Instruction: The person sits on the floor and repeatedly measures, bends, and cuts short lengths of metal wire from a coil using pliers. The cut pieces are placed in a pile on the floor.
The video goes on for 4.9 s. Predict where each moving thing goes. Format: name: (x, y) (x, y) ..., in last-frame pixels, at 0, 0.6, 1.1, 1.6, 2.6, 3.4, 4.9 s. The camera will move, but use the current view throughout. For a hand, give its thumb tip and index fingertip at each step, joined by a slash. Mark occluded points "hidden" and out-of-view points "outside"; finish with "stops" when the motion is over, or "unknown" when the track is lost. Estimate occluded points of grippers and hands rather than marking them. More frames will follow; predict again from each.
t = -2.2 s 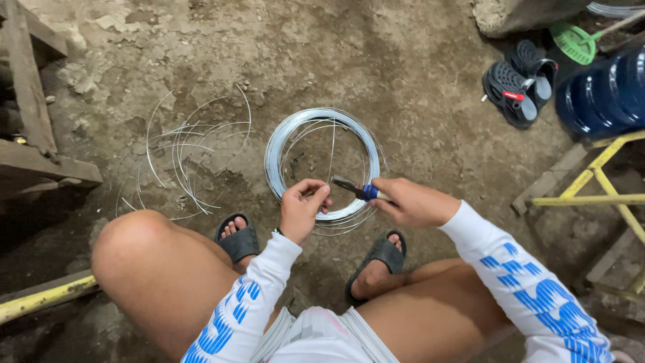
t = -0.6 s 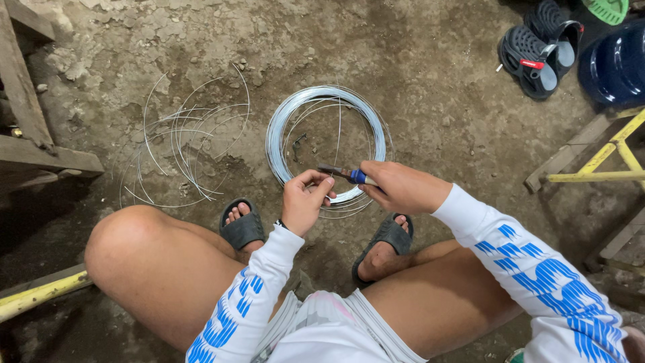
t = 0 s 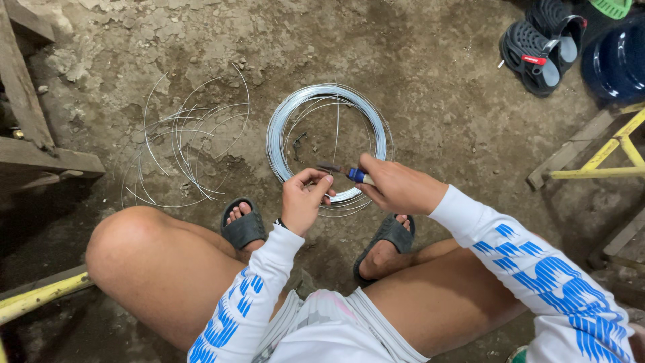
blue-handled pliers: (351, 173) (355, 176) (362, 174) (363, 177) (359, 189) (352, 190) (383, 171)
short measuring wire piece: (337, 139) (344, 140) (348, 135) (346, 138) (334, 138) (325, 141) (303, 147)
short curved wire piece: hidden (343, 142) (347, 138) (344, 141) (332, 139) (322, 141) hidden
left hand: (329, 178)/(330, 177) (332, 181)/(332, 180) (331, 181)/(332, 179) (306, 166)/(306, 167) (334, 173)/(336, 178) (327, 175)/(332, 181) (313, 165)/(317, 171)
right hand: (359, 189)/(367, 175) (363, 191)/(361, 179) (360, 186)/(364, 178) (354, 189)/(363, 184) (356, 199)/(361, 188) (358, 195)/(361, 185) (374, 184)/(376, 179)

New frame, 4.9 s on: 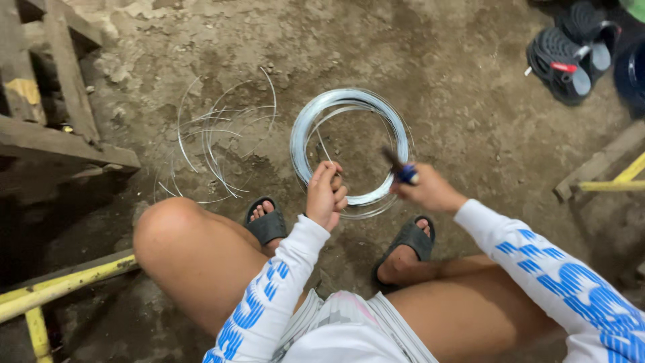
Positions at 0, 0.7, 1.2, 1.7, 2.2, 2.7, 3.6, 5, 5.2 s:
blue-handled pliers: (403, 171) (201, 70) (391, 110) (347, 240) stops
short measuring wire piece: (324, 148) (326, 154) (321, 147) (322, 150) (319, 157) (315, 158) (304, 176) hidden hidden
free end of the coiled wire: hidden hidden hidden hidden (387, 155) (387, 149) (399, 160) (464, 107) (469, 92)
left hand: (333, 166)/(337, 172) (337, 164)/(340, 171) (335, 164)/(340, 171) (335, 170)/(339, 177) (326, 171)/(331, 178) (319, 172)/(324, 179) (358, 190)/(352, 184) (382, 202)/(375, 200) (376, 169)/(380, 184)
right hand: (392, 187)/(394, 182) (218, 80)/(204, 54) (386, 120)/(392, 112) (360, 240)/(358, 222) (381, 154)/(389, 148) (382, 152)/(388, 148) (406, 146)/(401, 143) (481, 55)/(473, 57) (476, 57)/(469, 60)

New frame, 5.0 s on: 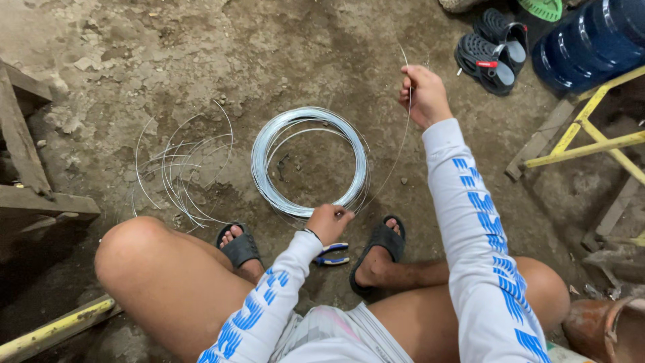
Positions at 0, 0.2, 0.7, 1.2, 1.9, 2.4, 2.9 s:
short measuring wire piece: hidden hidden (280, 153) (269, 100) (271, 127) (295, 110) (303, 107)
free end of the coiled wire: (408, 116) (405, 102) (361, 89) (319, 168) (296, 164) (315, 143) (316, 132)
left hand: (351, 215)/(345, 214) (337, 184)/(344, 198) (260, 101)/(279, 113) (245, 94)/(276, 82) (220, 77)/(228, 83) (256, 82)/(281, 82) (307, 118)/(306, 113)
right hand: (411, 69)/(406, 72) (404, 72)/(399, 76) (363, 104)/(359, 105) (309, 159)/(306, 154) (306, 175)/(303, 177) (323, 155)/(319, 157) (324, 142)/(321, 140)

